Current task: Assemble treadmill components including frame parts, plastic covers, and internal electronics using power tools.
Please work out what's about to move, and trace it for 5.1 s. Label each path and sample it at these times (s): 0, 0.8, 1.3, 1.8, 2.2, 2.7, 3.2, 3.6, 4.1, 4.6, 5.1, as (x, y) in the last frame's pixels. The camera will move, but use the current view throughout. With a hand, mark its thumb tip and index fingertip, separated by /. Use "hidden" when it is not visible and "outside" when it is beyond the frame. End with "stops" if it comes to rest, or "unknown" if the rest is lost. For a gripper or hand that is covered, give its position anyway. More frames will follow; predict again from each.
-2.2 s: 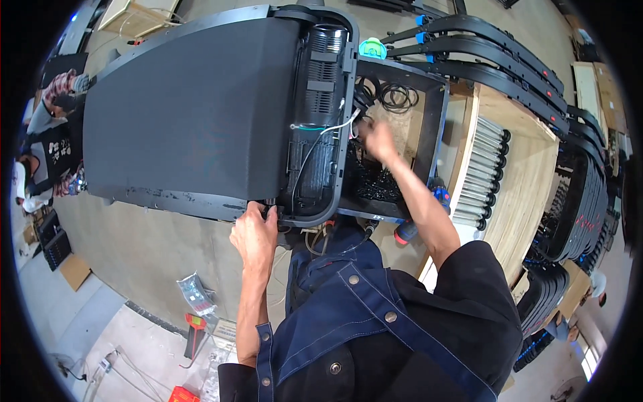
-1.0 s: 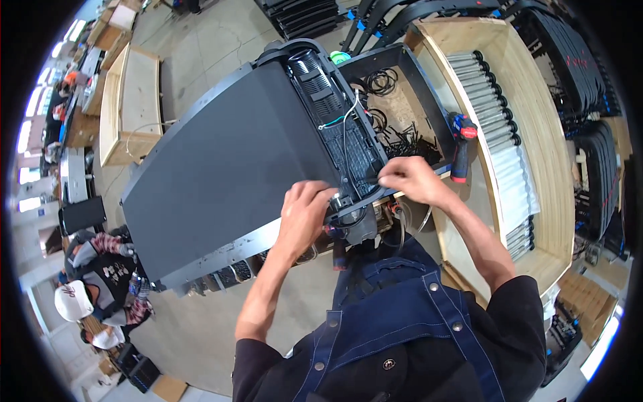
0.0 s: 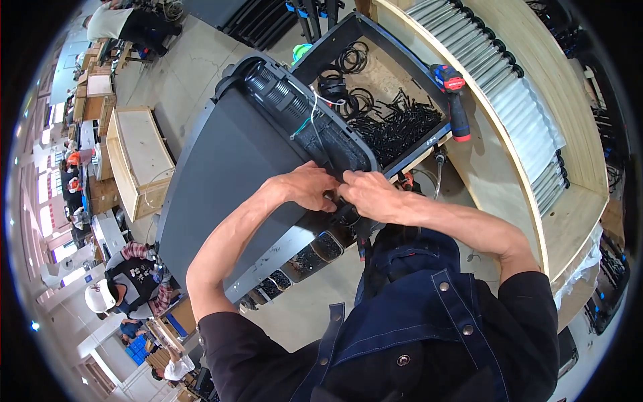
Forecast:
black treadmill deck: (251, 171) (251, 171) (251, 171) (251, 171) (251, 171) (251, 171) (251, 171) (251, 186) (246, 197) (226, 231) (216, 234)
blue and red cordless drill with long bit: (452, 90) (453, 92) (451, 175) (445, 162) (439, 151) (426, 141) (427, 141) (454, 107) (457, 93) (451, 90) (451, 90)
left hand: (329, 211)/(330, 200) (333, 210)/(334, 205) (331, 214)/(331, 208) (331, 214)/(330, 208) (331, 216)/(333, 204) (327, 177)/(323, 162) (266, 234)/(252, 229) (262, 239)/(250, 233) (267, 234)/(253, 229) (282, 247)/(263, 238) (243, 288)/(228, 282)
right hand: (358, 200)/(352, 195) (445, 104)/(458, 96) (448, 200)/(442, 172) (445, 188)/(439, 178) (441, 180)/(434, 166) (433, 169)/(423, 155) (435, 168)/(422, 145) (446, 119)/(447, 107) (448, 98)/(453, 90) (367, 238)/(366, 228) (275, 247)/(273, 247)

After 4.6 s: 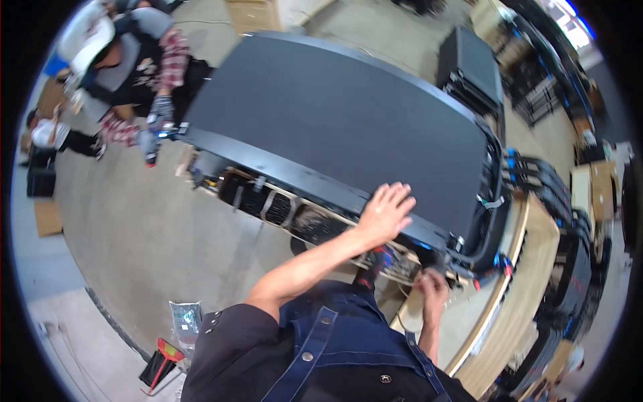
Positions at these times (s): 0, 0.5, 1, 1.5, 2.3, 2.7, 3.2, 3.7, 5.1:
black treadmill deck: (347, 136) (333, 121) (305, 152) (380, 54) (395, 140) (384, 157) (372, 152) (352, 155) (364, 136)
left hand: (408, 220)/(410, 198) (288, 178)/(306, 159) (254, 186)/(278, 161) outside (379, 33)/(356, 29) (360, 59)/(352, 57) (273, 154)/(273, 133) (271, 154)/(270, 137) (275, 149)/(272, 136)
right hand: (425, 278)/(426, 272) (374, 205)/(365, 200) (472, 283)/(439, 249) (394, 182)/(385, 182) (362, 226)/(364, 216) (369, 229)/(361, 217) (366, 242)/(356, 237) (377, 242)/(366, 241) (369, 205)/(375, 200)

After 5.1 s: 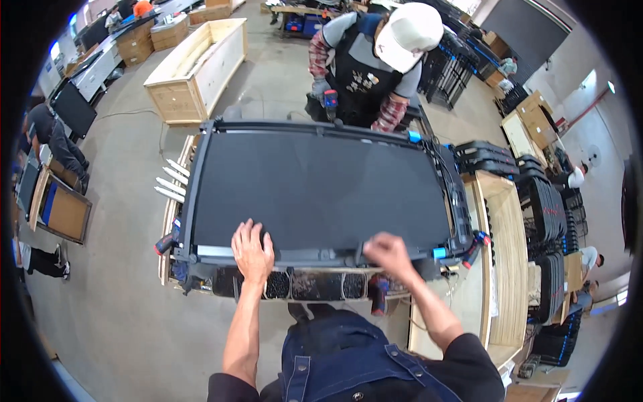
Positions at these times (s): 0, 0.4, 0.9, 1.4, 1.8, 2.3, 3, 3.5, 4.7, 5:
black treadmill deck: (323, 193) (325, 207) stops
blue and red cordless drill with short bit: (379, 291) (379, 291) (379, 296) (416, 297) (421, 290) (418, 292) (418, 285) (426, 278) (466, 261) (468, 262)
black L-shaped bracket: hidden (355, 186) (355, 186) (355, 186) (355, 186) (355, 186) (355, 186) (355, 186) (399, 222) (406, 249)
small black screw: hidden hidden hidden hidden hidden hidden (350, 285) (373, 286) (432, 234) (434, 238)
left hand: (266, 236)/(259, 226) (273, 250)/(269, 243) (343, 298)/(341, 292) (342, 295)/(341, 290) (344, 295)/(342, 289) (345, 293)/(345, 289) (349, 288)/(346, 283) (366, 285)/(363, 278) (393, 216)/(389, 213) (400, 249)/(393, 249)
right hand: (366, 250)/(367, 245) (381, 301)/(385, 295) (372, 307)/(385, 291) (417, 319)/(408, 310) (418, 310)/(415, 303) (415, 309)/(409, 299) (415, 302)/(410, 293) (420, 297)/(413, 286) (446, 276)/(446, 264) (448, 278)/(447, 265)

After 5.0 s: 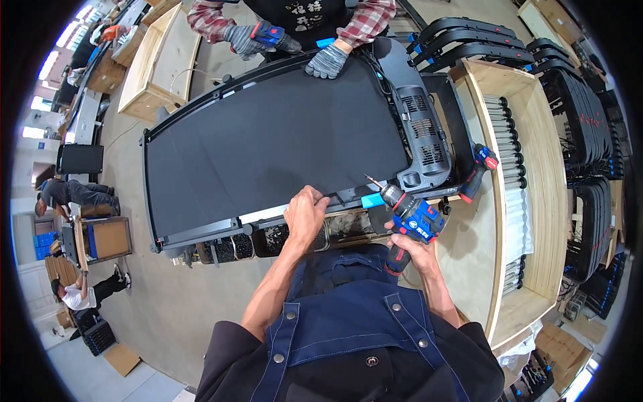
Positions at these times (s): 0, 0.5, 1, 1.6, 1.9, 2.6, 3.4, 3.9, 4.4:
blue and red cordless drill with short bit: (414, 220) (420, 215) (410, 202) (390, 192) (389, 193) (373, 188) (409, 227) (382, 232) (381, 236)
black L-shaped bracket: (333, 197) (354, 188) (353, 189) hidden hidden (348, 191) stops
left hand: (326, 198)/(318, 198) (342, 192)/(341, 191) (348, 188)/(347, 179) (347, 186)/(345, 180) (348, 186)/(347, 181) (337, 220)/(338, 215) (318, 240)/(318, 237) (314, 232)/(317, 236) (319, 228)/(326, 223)
right hand: (395, 236)/(398, 215) (404, 235)/(405, 212) (408, 224)/(409, 211) (403, 210)/(406, 201) (400, 209)/(401, 197) (392, 197)/(383, 184) (405, 248)/(406, 231) (379, 255)/(378, 235) (378, 259)/(375, 240)

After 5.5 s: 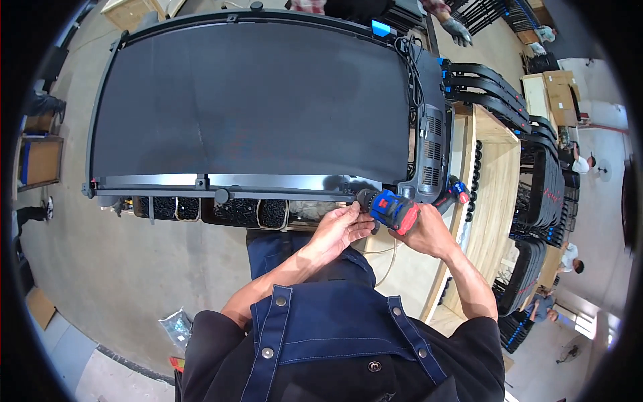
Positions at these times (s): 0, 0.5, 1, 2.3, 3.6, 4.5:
black treadmill deck: (266, 109) (266, 109) (266, 109) (234, 102) (107, 243) (53, 188)
blue and red cordless drill with short bit: (394, 211) (388, 207) (388, 205) (325, 243) hidden hidden
left hand: (354, 203)/(367, 211) (376, 207)/(366, 187) (400, 204)/(400, 189) (191, 198)/(185, 187) unknown
right hand: (395, 230)/(398, 214) (400, 217)/(393, 200) (401, 216)/(395, 207) (316, 256)/(328, 247) (238, 121)/(205, 120) (90, 200)/(91, 214)

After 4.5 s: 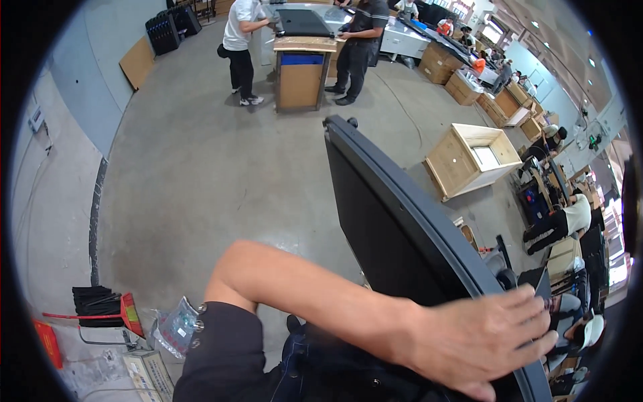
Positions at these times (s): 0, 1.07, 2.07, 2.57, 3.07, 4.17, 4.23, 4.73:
black treadmill deck: (427, 251) (344, 123) (318, 92) (315, 47) (373, 125) stops
left hand: (502, 380)/(553, 329) (282, 84)/(287, 86) (265, 79)/(275, 82) (264, 71)/(266, 73) (306, 107)/(306, 110) (320, 296)/(316, 304) (334, 311)/(328, 319) (388, 298)/(383, 300)
right hand: (423, 307)/(407, 305) (384, 150)/(377, 156) (339, 101)/(336, 106) (345, 107)/(344, 112) (322, 102)/(316, 107) (336, 291)/(342, 283) (350, 309)/(354, 300) (416, 362)/(418, 364)

